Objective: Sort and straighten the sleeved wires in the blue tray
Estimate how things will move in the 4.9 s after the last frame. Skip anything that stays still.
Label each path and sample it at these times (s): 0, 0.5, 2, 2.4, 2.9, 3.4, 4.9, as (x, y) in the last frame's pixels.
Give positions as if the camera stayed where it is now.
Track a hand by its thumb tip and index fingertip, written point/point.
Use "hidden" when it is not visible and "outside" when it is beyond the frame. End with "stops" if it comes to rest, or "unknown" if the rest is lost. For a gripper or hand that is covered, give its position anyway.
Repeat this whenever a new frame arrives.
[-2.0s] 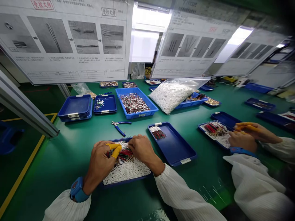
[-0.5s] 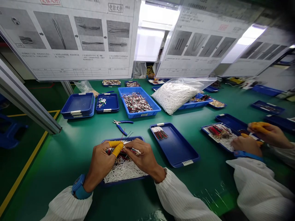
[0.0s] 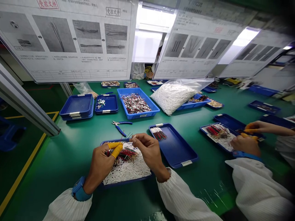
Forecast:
bundle of thin coloured wires: (111, 153) (114, 155) (113, 155) (113, 154) (113, 154) (113, 155) (116, 158)
wire set with white sleeve: (127, 139) (131, 139) (131, 140) (131, 140) (131, 140) (132, 141) (131, 145)
left hand: (121, 147)/(123, 144) (123, 149)/(125, 146) (123, 150)/(124, 147) (123, 150)/(125, 146) (123, 149)/(124, 146) (124, 149)/(125, 147) (126, 154)/(129, 152)
right hand: (131, 139)/(132, 139) (141, 132)/(141, 133) (140, 133)/(140, 135) (141, 133)/(140, 134) (140, 134)/(137, 134) (140, 134)/(140, 130) (138, 135)/(136, 134)

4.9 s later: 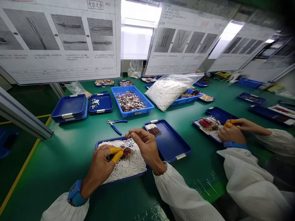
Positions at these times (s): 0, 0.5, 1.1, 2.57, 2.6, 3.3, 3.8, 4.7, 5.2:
bundle of thin coloured wires: (111, 157) (109, 157) (109, 157) (108, 157) (108, 157) (108, 158) (108, 155) (108, 152) (105, 151)
wire set with white sleeve: (125, 144) (124, 141) (123, 143) (120, 145) (120, 145) hidden hidden (155, 131) hidden
left hand: (121, 152)/(124, 150) (120, 150)/(122, 147) (119, 152)/(121, 149) (115, 151)/(119, 149) (116, 152)/(119, 149) (110, 152)/(112, 160) (113, 152)/(111, 159) (113, 149)/(110, 156) (111, 145)/(112, 142)
right hand: (131, 133)/(129, 132) (131, 134)/(128, 132) (123, 143)/(121, 141) (120, 145)/(121, 149) (119, 146)/(121, 150) (127, 141)/(130, 128) (129, 140)/(125, 143) (157, 126)/(156, 127) (127, 147)/(126, 145)

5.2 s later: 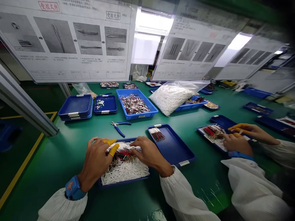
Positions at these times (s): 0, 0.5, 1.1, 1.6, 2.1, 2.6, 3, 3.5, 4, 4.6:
bundle of thin coloured wires: (109, 152) (110, 152) (110, 152) (111, 152) (111, 154) (114, 159) (115, 160) (115, 160) (115, 160) (109, 153)
wire set with white sleeve: hidden hidden hidden hidden (121, 145) (129, 147) (129, 147) (129, 147) (130, 147) (122, 142)
left hand: (115, 146)/(116, 143) (118, 147)/(117, 148) (118, 148)/(117, 150) (118, 147)/(119, 145) (122, 149)/(125, 147) (125, 154)/(127, 155) (126, 155)/(129, 157) (125, 155)/(129, 157) (124, 157)/(127, 158) (116, 149)/(120, 148)
right hand: (131, 149)/(129, 147) (132, 144)/(132, 148) (139, 151)/(137, 154) (137, 141)/(136, 143) (124, 151)/(119, 144) (132, 140)/(132, 141) (133, 140)/(131, 139) (130, 142)/(128, 139) (133, 140)/(131, 135) (131, 154)/(133, 158)

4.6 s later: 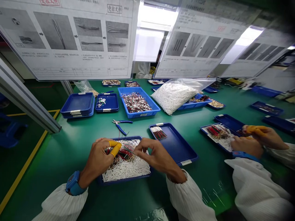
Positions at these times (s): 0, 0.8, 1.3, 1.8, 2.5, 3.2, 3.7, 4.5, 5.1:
bundle of thin coloured wires: (110, 150) (110, 151) (112, 153) (114, 156) (115, 156) (117, 158) (116, 158) (118, 161) (112, 153)
wire set with white sleeve: (123, 140) (123, 141) (125, 145) (132, 142) (133, 142) (134, 147) (133, 147) (134, 150) (126, 139)
left hand: (117, 147)/(121, 146) (119, 147)/(122, 145) (120, 150)/(125, 148) (124, 151)/(127, 151) (125, 151)/(127, 152) (127, 156)/(129, 157) (126, 155)/(129, 156) (128, 159)/(128, 162) (121, 147)/(123, 145)
right hand: (132, 152)/(134, 156) (127, 149)/(125, 152) (125, 151)/(121, 154) (143, 133)/(142, 132) (139, 136)/(136, 135) (139, 136)/(136, 134) (137, 138)/(134, 139) (136, 140)/(133, 139) (134, 144)/(132, 145)

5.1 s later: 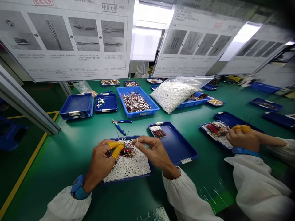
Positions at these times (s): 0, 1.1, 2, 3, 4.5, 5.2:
wire set with white sleeve: (125, 139) (128, 145) hidden (157, 131) hidden hidden
left hand: (120, 147)/(123, 145) (124, 151)/(126, 150) (115, 153)/(117, 161) (117, 147)/(116, 147) (127, 152)/(127, 147) (125, 152)/(127, 152)
right hand: (133, 144)/(131, 145) (129, 145)/(129, 151) (132, 145)/(124, 143) (157, 130)/(156, 131) (132, 141)/(131, 141) (131, 141)/(130, 139)

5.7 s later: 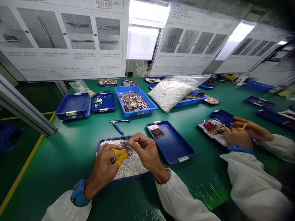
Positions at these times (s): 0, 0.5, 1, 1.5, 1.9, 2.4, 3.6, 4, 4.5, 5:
bundle of thin coloured wires: (114, 159) (116, 160) (106, 150) (107, 151) (108, 152) (108, 152) (111, 155) (112, 155) stops
left hand: (125, 155)/(127, 156) (125, 157)/(127, 162) (113, 145)/(115, 146) (116, 146)/(117, 147) (119, 148)/(121, 148) (117, 148)/(120, 145) (122, 151)/(124, 150) (123, 151)/(124, 151) (123, 152)/(124, 151) (123, 154)/(126, 153)
right hand: (128, 142)/(128, 143) (128, 140)/(130, 145) (120, 169)/(116, 167) (122, 158)/(120, 159) (122, 150)/(121, 152) (122, 150)/(119, 150) (135, 137)/(135, 137) (136, 136)/(135, 136) (135, 136)/(134, 134) (134, 138)/(132, 136)

